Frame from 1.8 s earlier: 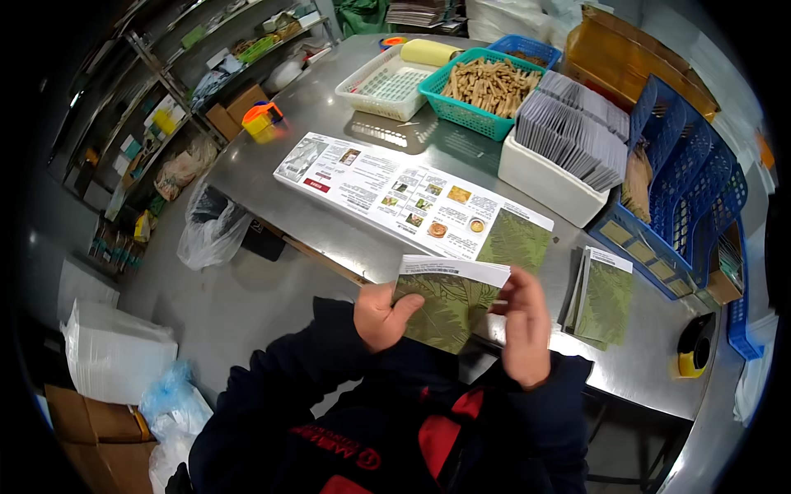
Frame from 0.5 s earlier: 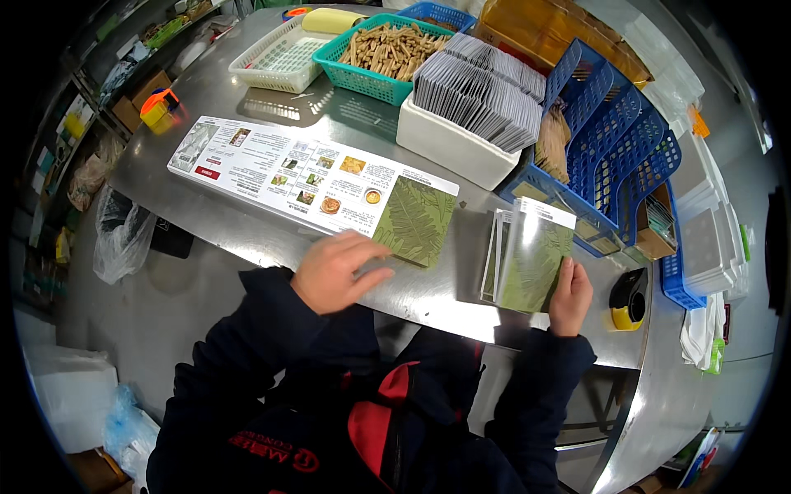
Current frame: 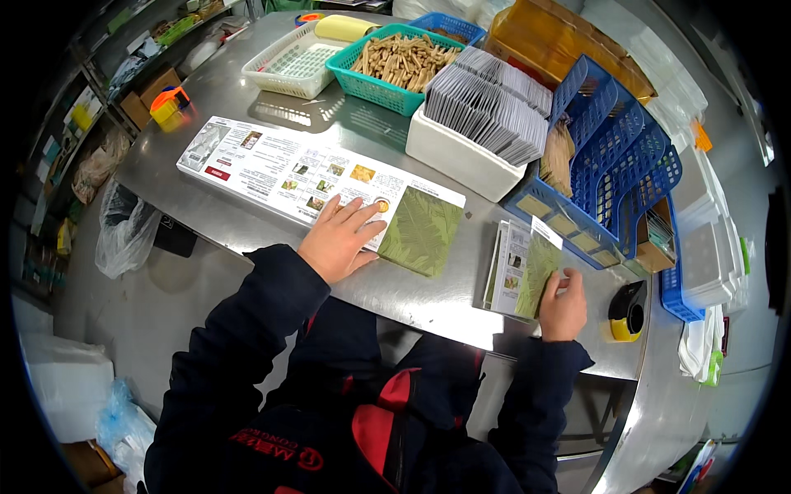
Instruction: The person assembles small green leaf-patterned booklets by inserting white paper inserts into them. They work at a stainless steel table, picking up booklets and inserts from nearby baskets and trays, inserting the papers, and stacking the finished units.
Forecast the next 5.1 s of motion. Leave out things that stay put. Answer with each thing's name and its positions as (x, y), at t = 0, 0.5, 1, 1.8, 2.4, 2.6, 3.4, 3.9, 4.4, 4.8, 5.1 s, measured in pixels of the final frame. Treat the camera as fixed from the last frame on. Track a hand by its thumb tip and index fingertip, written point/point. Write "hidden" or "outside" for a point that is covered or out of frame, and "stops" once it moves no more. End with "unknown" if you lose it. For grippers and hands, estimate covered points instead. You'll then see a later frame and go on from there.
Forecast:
green leaf-patterned folded booklet: (534, 268) (554, 277) stops
green leaf-patterned fold-out booklet: (319, 185) (317, 185) (326, 173) (332, 226) (340, 233) (331, 228) (277, 269) (293, 287) (315, 281) (324, 294) (337, 308)
left hand: (373, 258)/(381, 224) (356, 246)/(367, 226) (349, 217)/(355, 207) (374, 299)/(369, 273) (308, 294)/(315, 224) (320, 295)/(327, 224) (304, 314)/(281, 272) (289, 293)/(284, 262) (320, 305)/(329, 288) (328, 298)/(323, 260) (321, 294)/(320, 271)
right hand: (556, 275)/(566, 271) (543, 312)/(557, 293) (476, 266)/(448, 258) (413, 305)/(407, 271) (360, 242)/(366, 254) (376, 227)/(348, 236) (298, 257)/(292, 244) (337, 300)/(342, 284) (348, 274)/(324, 252) (340, 290)/(327, 275) (354, 287)/(361, 244)

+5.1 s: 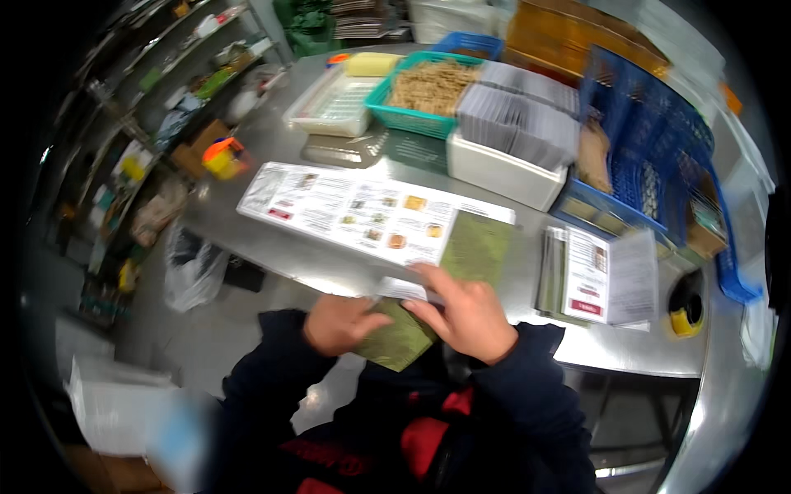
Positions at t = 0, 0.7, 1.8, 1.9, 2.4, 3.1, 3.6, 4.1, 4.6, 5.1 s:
green leaf-patterned folded booklet: (606, 277) (606, 277) (580, 265) (582, 263) hidden hidden hidden hidden hidden hidden
green leaf-patterned fold-out booklet: (399, 325) (417, 289) (472, 284) (514, 262) (560, 262) (570, 271) hidden hidden hidden hidden
stack of folded green booklets: (552, 274) (552, 274) (552, 274) (552, 274) (552, 274) (569, 278) (588, 301) (590, 304) (596, 356) (592, 320)
left hand: (385, 314)/(383, 294) (391, 302)/(404, 283) (445, 290)/(460, 277) (492, 271)/(507, 273) (549, 266)/(532, 272) (565, 250)/(553, 240) (569, 321)/(572, 275) (576, 319)/(572, 288) (578, 367)/(578, 343) (601, 157)/(601, 150)
right hand: (414, 305)/(417, 266) (527, 354)/(523, 338) (567, 313)/(573, 291) (547, 320)/(560, 294) (565, 338)/(578, 323) (571, 292)/(596, 273) (569, 325)/(595, 286) (626, 303)/(630, 283) (595, 378)/(598, 343) (608, 338)/(602, 333)

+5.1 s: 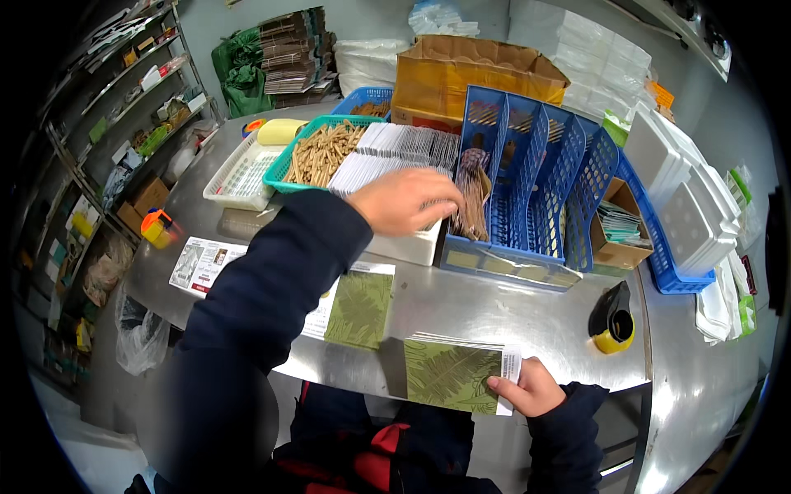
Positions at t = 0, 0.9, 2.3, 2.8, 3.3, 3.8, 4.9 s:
stack of folded green booklets: (460, 373) (418, 180) (389, 191) (397, 194) (411, 194) hidden (422, 198)
left hand: (452, 214)/(456, 204) (384, 200)/(392, 196) (351, 168)/(353, 184) (357, 174)/(360, 172) (361, 175)/(364, 173) (355, 179)/(355, 176) (334, 199)/(337, 185)
right hand: (491, 384)/(488, 378) (454, 179)/(467, 188) (401, 172)/(414, 197) (395, 162)/(416, 187) (419, 153)/(426, 173) unknown

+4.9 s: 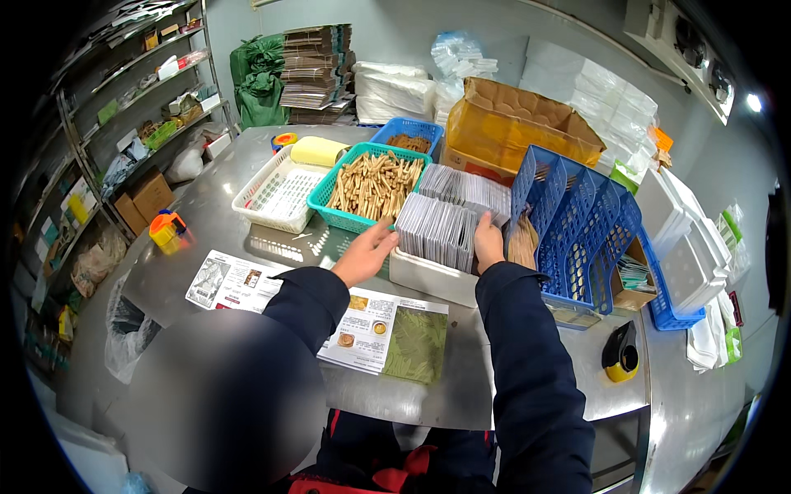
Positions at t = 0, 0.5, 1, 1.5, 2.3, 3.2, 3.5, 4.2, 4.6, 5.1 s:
green leaf-patterned fold-out booklet: (342, 321) (342, 321) (342, 321) (342, 321) (333, 342) (363, 367) (362, 373) (341, 359) (332, 386) (295, 389)
left hand: (396, 236)/(392, 221) (371, 311)/(375, 285) (383, 326)/(391, 306) (380, 380)/(386, 350) (364, 393)/(368, 387) (381, 418)/(378, 396) (365, 422)/(352, 413) (347, 408)/(342, 363) (303, 417)/(317, 403) (326, 420)/(320, 404)
right hand: (482, 210)/(479, 225) (476, 215)/(483, 224) (481, 215)/(492, 230) (470, 341)/(464, 332) (468, 364)/(434, 370) (446, 401)/(437, 369) (397, 396)/(396, 392) (370, 396)/(353, 372) (359, 377)/(353, 364) (315, 390)/(298, 376)

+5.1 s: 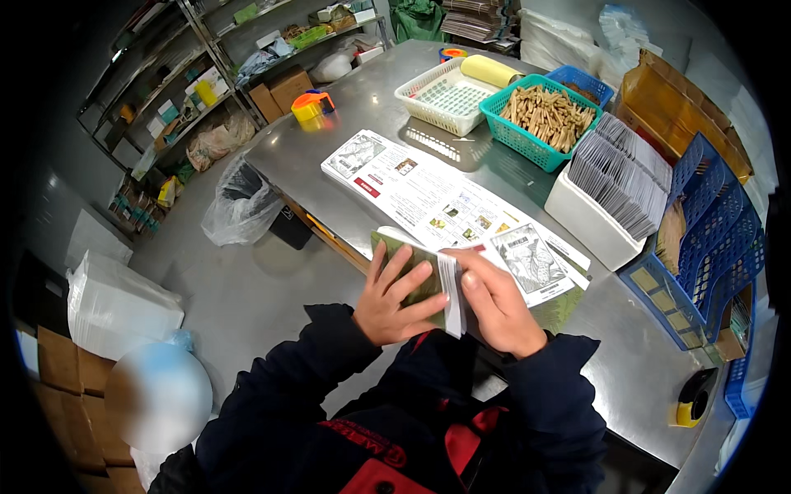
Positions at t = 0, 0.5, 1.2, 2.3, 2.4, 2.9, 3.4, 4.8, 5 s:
green leaf-patterned fold-out booklet: (420, 279) (449, 295) (461, 303) (496, 299) (500, 295) (494, 326) (502, 308) (620, 339) (624, 339)
green leaf-patterned fold-out booklet: (450, 216) (450, 216) (450, 216) (450, 216) (450, 216) (450, 216) (450, 216) (460, 225) (465, 223)
left hand: (438, 324)/(448, 301) (425, 303)/(442, 281) (451, 326)/(476, 327) (472, 285)/(479, 289) (475, 291)/(484, 296) (481, 297)/(493, 290) (485, 295)/(498, 294) (514, 294)/(515, 284) (507, 270)/(503, 268)
right hand: (460, 278)/(444, 258) (483, 324)/(488, 304) (505, 301)/(493, 275) (549, 287)/(540, 280) (534, 288)/(524, 291) (538, 296)/(527, 303) (550, 304)/(542, 306) (634, 358)/(644, 350) (613, 360)/(626, 347)

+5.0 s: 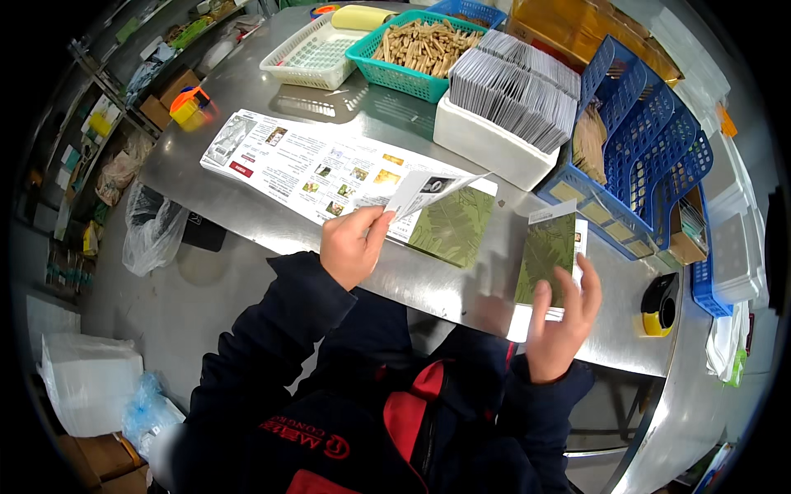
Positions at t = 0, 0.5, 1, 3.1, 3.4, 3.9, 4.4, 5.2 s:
green leaf-patterned fold-out booklet: (344, 179) (357, 221) (358, 232) (311, 275) (324, 267) (332, 297) (375, 342) (467, 253)
left hand: (391, 218)/(386, 216) (406, 307)/(399, 255) (384, 289)/(386, 268) (310, 292)/(310, 261) (322, 292)/(329, 273) (344, 304)/(337, 263) (365, 335)/(356, 316) (461, 235)/(451, 226)
right hand: (547, 289)/(558, 273) (476, 285)/(469, 257) (435, 289)/(437, 248) (363, 253)/(359, 239) (368, 245)/(354, 227) (356, 307)/(336, 284) (383, 329)/(408, 318) (561, 303)/(573, 286)

